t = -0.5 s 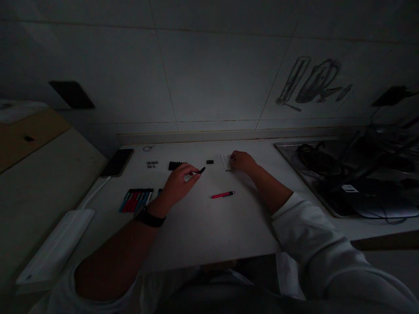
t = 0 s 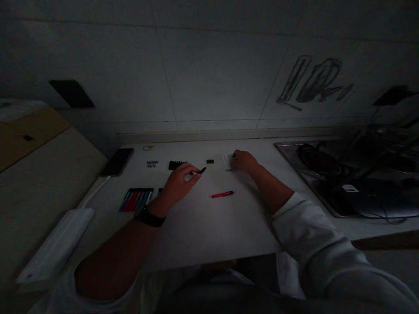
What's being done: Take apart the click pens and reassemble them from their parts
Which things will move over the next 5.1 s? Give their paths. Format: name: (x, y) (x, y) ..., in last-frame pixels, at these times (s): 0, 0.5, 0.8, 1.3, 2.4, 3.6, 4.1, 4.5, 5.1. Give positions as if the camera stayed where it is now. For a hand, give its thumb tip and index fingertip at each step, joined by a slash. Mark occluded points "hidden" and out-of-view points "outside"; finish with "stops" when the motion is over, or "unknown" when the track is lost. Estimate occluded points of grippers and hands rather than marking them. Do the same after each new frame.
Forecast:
red click pen barrel: (223, 194) (223, 194) (223, 194) (223, 194) (223, 194) (223, 194) (221, 194) (219, 176) (224, 167)
white ink refill: (231, 162) (235, 160) (237, 159) (218, 151) (208, 161) (207, 163) (208, 164) (207, 166) (207, 168)
right hand: (233, 162)/(234, 158) (243, 168)/(241, 162) (244, 166)/(241, 163) (217, 154)/(216, 152) (208, 165)/(204, 160) (228, 141)/(229, 145) (223, 197)/(223, 195) (219, 177)/(216, 176) (222, 168)/(220, 166)

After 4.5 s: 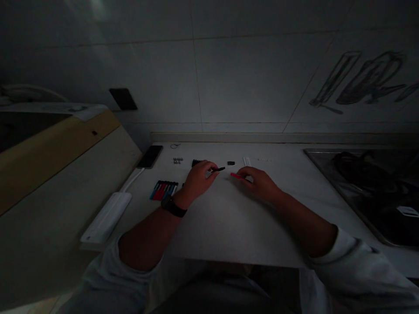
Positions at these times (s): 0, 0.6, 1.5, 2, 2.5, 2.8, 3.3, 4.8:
red click pen barrel: (240, 178) (246, 169) (240, 174) (240, 176) stops
black pen grip section: (219, 169) (217, 170) (222, 175) stops
left hand: (217, 172)/(218, 170) (215, 174)/(216, 171) (219, 178)/(220, 175) (222, 178)/(222, 177) (222, 178)/(222, 174) (220, 174)/(220, 178) (220, 174)/(220, 180) (222, 181)/(222, 174)
right hand: (240, 180)/(237, 178) (244, 171)/(241, 169) (240, 176)/(237, 174) (238, 178)/(235, 176) stops

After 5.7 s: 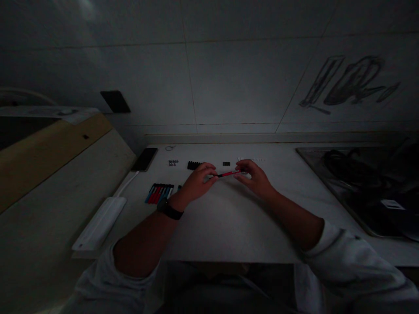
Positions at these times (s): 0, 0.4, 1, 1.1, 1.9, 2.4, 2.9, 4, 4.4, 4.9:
red click pen barrel: (232, 173) (233, 173) (247, 165) (249, 164) (280, 150) (308, 151) (301, 171) (304, 173) stops
black pen grip section: (219, 176) (225, 182) (242, 180) (244, 178) (271, 161) (302, 162) (307, 183) (312, 184) stops
left hand: (217, 178)/(217, 177) (223, 186)/(222, 185) (223, 188)/(222, 182) (222, 188)/(222, 183) stops
right hand: (234, 175)/(236, 166) (238, 170)/(237, 170) (246, 161)/(250, 155) (249, 160)/(252, 152) (281, 144)/(287, 138) (305, 146)/(315, 138) (297, 169)/(297, 163) (304, 171)/(299, 167) (303, 171)/(299, 168) (303, 154)/(304, 151)

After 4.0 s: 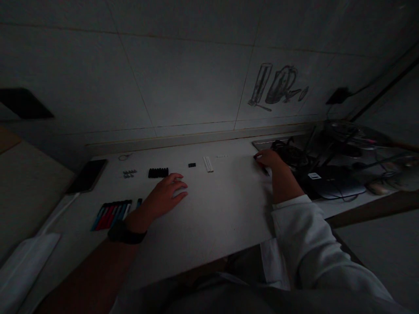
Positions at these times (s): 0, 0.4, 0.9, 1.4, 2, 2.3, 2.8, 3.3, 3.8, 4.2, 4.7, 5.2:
blue click pen barrel: (139, 204) (139, 204) (139, 204) (139, 204) (139, 204) (145, 207) (178, 196) (183, 184) (178, 183) (180, 184) (181, 184) (179, 181)
left hand: (186, 193)/(187, 188) (185, 193)/(186, 188) (186, 193)/(187, 189) (176, 183)/(177, 181) (139, 203)/(138, 195) (152, 204)/(141, 206) (177, 197)/(180, 196) (184, 183)/(185, 178) (180, 177)/(179, 179) (181, 179)/(180, 180) (181, 179)/(181, 180) (184, 183)/(183, 181)
right hand: (260, 161)/(256, 158) (259, 161)/(256, 159) (256, 147)/(257, 144) (202, 183)/(198, 183) (199, 191)/(195, 192) (199, 191)/(195, 192) (192, 195)/(187, 189) (186, 193)/(187, 195) (204, 165)/(202, 163) (233, 156)/(231, 152) (234, 151)/(233, 151) (202, 166)/(201, 165)

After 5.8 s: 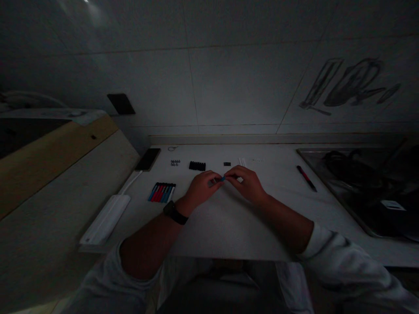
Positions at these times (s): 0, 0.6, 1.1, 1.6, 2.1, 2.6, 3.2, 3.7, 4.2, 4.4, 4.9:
blue click pen barrel: (221, 179) (223, 179) (232, 184) (238, 189) (238, 188) (241, 200) stops
silver pen tip: hidden hidden hidden hidden (177, 164) hidden hidden (204, 167) (211, 167) (216, 170) (217, 172)
black pen grip section: (204, 167) (204, 167) (204, 167) (204, 167) (204, 167) (204, 167) (207, 167) (209, 167) (222, 167) (225, 169) (224, 172)
left hand: (224, 184)/(223, 181) (224, 183)/(223, 181) (204, 166)/(205, 163) (177, 163)/(178, 159) (177, 165)/(179, 165) (214, 188)/(215, 189) (205, 177)/(205, 178) (204, 169)/(203, 169) (210, 168)/(209, 168) (215, 171)/(214, 171) (217, 174)/(215, 172)
right hand: (226, 177)/(224, 178) (224, 180)/(223, 178) (231, 175)/(230, 171) (231, 193)/(229, 195) (229, 193)/(228, 189) (224, 181)/(221, 178) (214, 168)/(208, 165) (213, 169)/(211, 169) (225, 169)/(222, 167) (226, 172)/(223, 168) (227, 175)/(225, 172)

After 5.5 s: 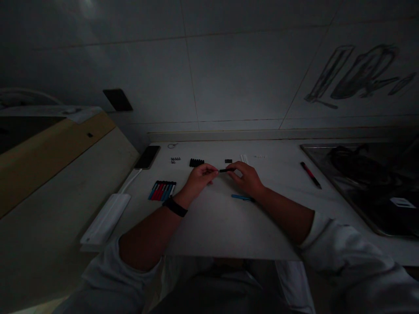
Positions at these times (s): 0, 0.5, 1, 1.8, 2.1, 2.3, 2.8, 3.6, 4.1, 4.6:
left hand: (219, 173)/(216, 172) (218, 175)/(218, 174) (218, 174)/(217, 173) (217, 173)/(216, 173) (219, 178)/(218, 169) (221, 181)/(221, 178) (219, 177)/(219, 176) stops
right hand: (228, 172)/(226, 170) (228, 171)/(229, 175) (229, 174)/(227, 173) (229, 176)/(227, 171) (230, 176)/(226, 173) (227, 180)/(222, 178) (237, 165)/(234, 158) (242, 163)/(238, 159) stops

